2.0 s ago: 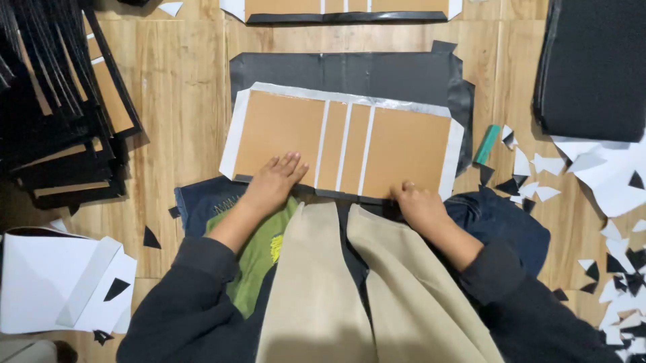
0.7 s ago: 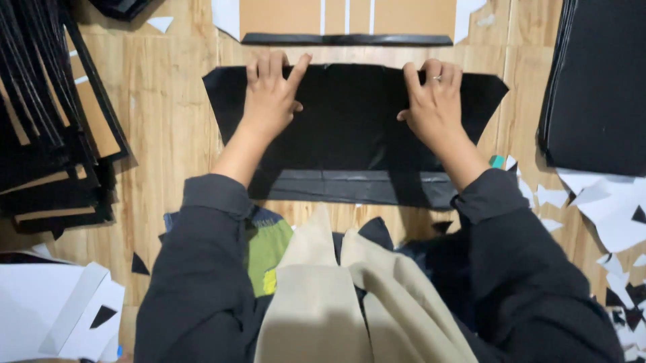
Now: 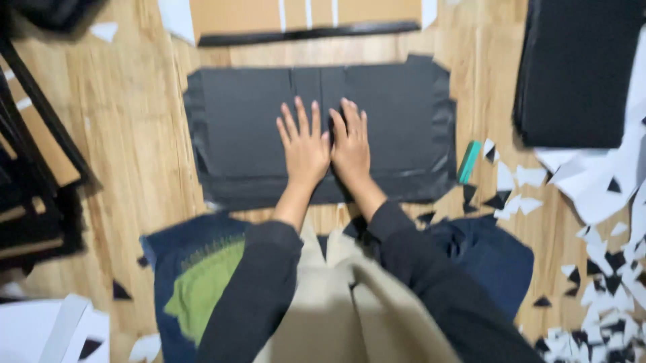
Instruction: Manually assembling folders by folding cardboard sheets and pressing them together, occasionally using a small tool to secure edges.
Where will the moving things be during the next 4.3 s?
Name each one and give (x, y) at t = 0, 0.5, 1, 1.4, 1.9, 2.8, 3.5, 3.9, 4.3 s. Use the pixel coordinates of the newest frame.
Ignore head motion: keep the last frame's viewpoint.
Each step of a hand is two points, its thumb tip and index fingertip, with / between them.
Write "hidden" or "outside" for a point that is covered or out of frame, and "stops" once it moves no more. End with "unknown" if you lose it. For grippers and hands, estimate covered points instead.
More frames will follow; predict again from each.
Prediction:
black folder cover with tan cardboard panels: (308, 18) (308, 18) (308, 18) outside (325, 43) (321, 143) (329, 85) (325, 105) (319, 123)
left hand: (327, 134)/(315, 104) (249, 139)/(228, 116) (312, 33)/(321, 8) outside (253, 83)/(267, 66) (262, 175)/(244, 162) (253, 98)/(251, 31) (263, 106)/(277, 40) (290, 117)/(294, 83)
right hand: (331, 131)/(332, 109) (408, 117)/(427, 101) (394, 117)/(400, 97) (395, 120)/(405, 100) (394, 57)/(383, 44) (445, 146)/(431, 133) (394, 80)/(407, 32) (379, 102)/(390, 51) (375, 105)/(376, 70)

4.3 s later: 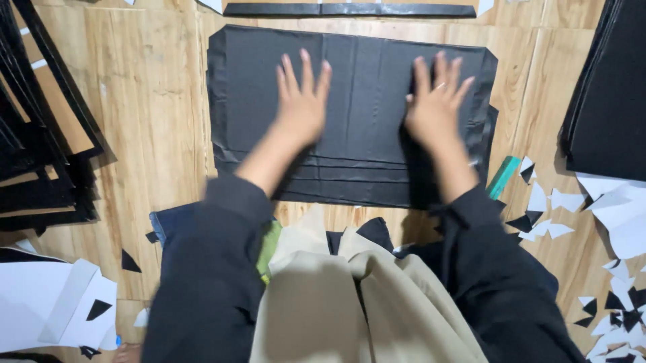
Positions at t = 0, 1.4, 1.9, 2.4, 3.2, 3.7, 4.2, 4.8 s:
black folder cover with tan cardboard panels: (348, 6) (348, 6) outside (348, 48) (346, 157) (349, 86) (345, 93) (344, 95)
left hand: (317, 102)/(326, 66) (339, 0)/outside (347, 14)/outside (281, 81)/(295, 67) (276, 158)/(290, 154) (263, 60)/(286, 11) (289, 52)/(302, 18) (343, 117)/(337, 86)
right hand: (411, 100)/(419, 60) (430, 121)/(449, 106) (430, 125)/(455, 107) (428, 93)/(411, 76) (462, 177)/(435, 170) (433, 95)/(455, 31) (413, 101)/(423, 38) (346, 119)/(361, 99)

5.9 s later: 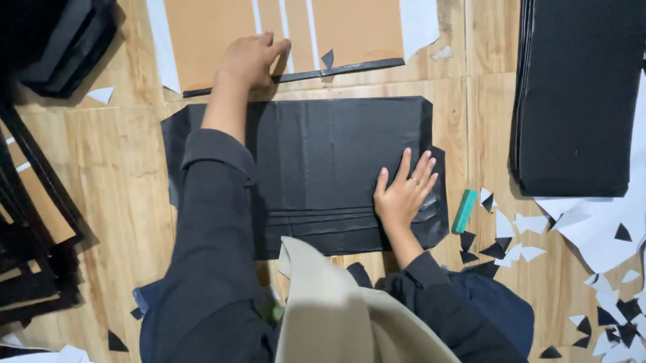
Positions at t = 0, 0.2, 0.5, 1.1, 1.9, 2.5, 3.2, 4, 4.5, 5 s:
black folder cover with tan cardboard panels: (291, 35) (291, 38) (288, 22) (294, 161) (298, 220) (288, 163) (280, 167) (308, 152) (301, 220) (307, 187)
left hand: (270, 80)/(287, 42) (284, 80)/(293, 48) (268, 48)/(288, 34) (272, 201)/(282, 198) (218, 269)/(240, 246) (175, 175)/(166, 176) (131, 193)/(132, 192) (238, 168)/(237, 147) (224, 270)/(218, 266) (262, 246)/(262, 245)
right hand: (385, 169)/(409, 149) (385, 169)/(409, 150) (385, 170)/(409, 151) (340, 204)/(347, 198) (368, 260)/(359, 250) (364, 159)/(366, 132) (365, 164)/(368, 139) (363, 157)/(369, 135) (375, 251)/(371, 248) (357, 243)/(353, 236)

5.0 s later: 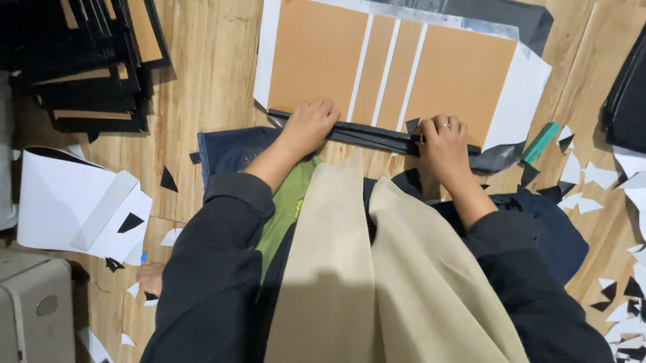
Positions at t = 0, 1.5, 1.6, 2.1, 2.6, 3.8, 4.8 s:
left hand: (331, 120)/(332, 117) (340, 134)/(352, 120) (349, 137)/(350, 126) (353, 138)/(359, 133) (346, 125)/(345, 124) (316, 110)/(323, 94) (317, 109)/(325, 95)
right hand: (421, 146)/(424, 133) (394, 147)/(398, 140) (391, 145)/(395, 137) (385, 145)/(390, 142) (386, 142)/(393, 139) (346, 126)/(349, 119) (329, 128)/(328, 121)

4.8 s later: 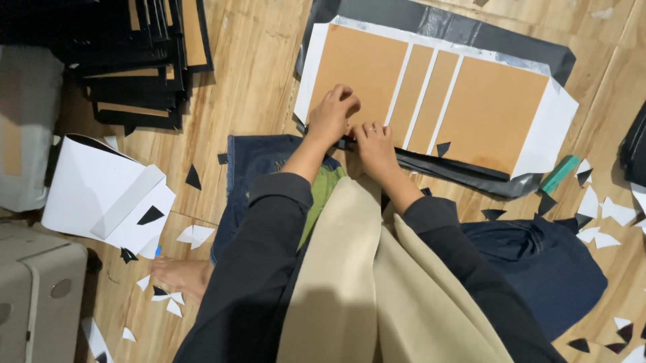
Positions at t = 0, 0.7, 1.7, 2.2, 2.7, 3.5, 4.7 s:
black folder cover with tan cardboard panels: (424, 99) (425, 104) (427, 88) (424, 84) (425, 79) (427, 77) (428, 74)
left hand: (348, 123)/(356, 111) (333, 82)/(357, 99) (377, 132)/(376, 125) (371, 124)/(369, 118) (374, 118)/(370, 112) (405, 125)/(414, 103) (348, 122)/(363, 72)
right hand: (357, 142)/(357, 136) (324, 146)/(325, 141) (462, 157)/(466, 154) (457, 159)/(463, 151) (397, 135)/(410, 111) (407, 126)/(413, 117) (391, 132)/(402, 98)

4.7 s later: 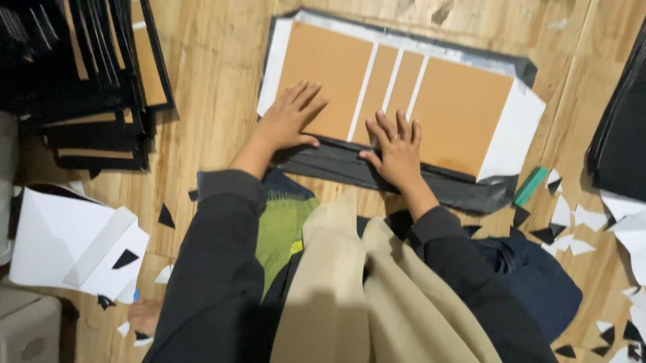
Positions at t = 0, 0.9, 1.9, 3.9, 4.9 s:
black folder cover with tan cardboard panels: (391, 96) (389, 97) (406, 98) (421, 63) (429, 53)
left hand: (317, 148)/(326, 99) (325, 151)/(331, 121) (335, 52)/(329, 51) unknown
right hand: (361, 155)/(368, 121) (375, 155)/(362, 143) (512, 69)/(509, 70) (530, 76)/(553, 60) (508, 62)/(554, 8)

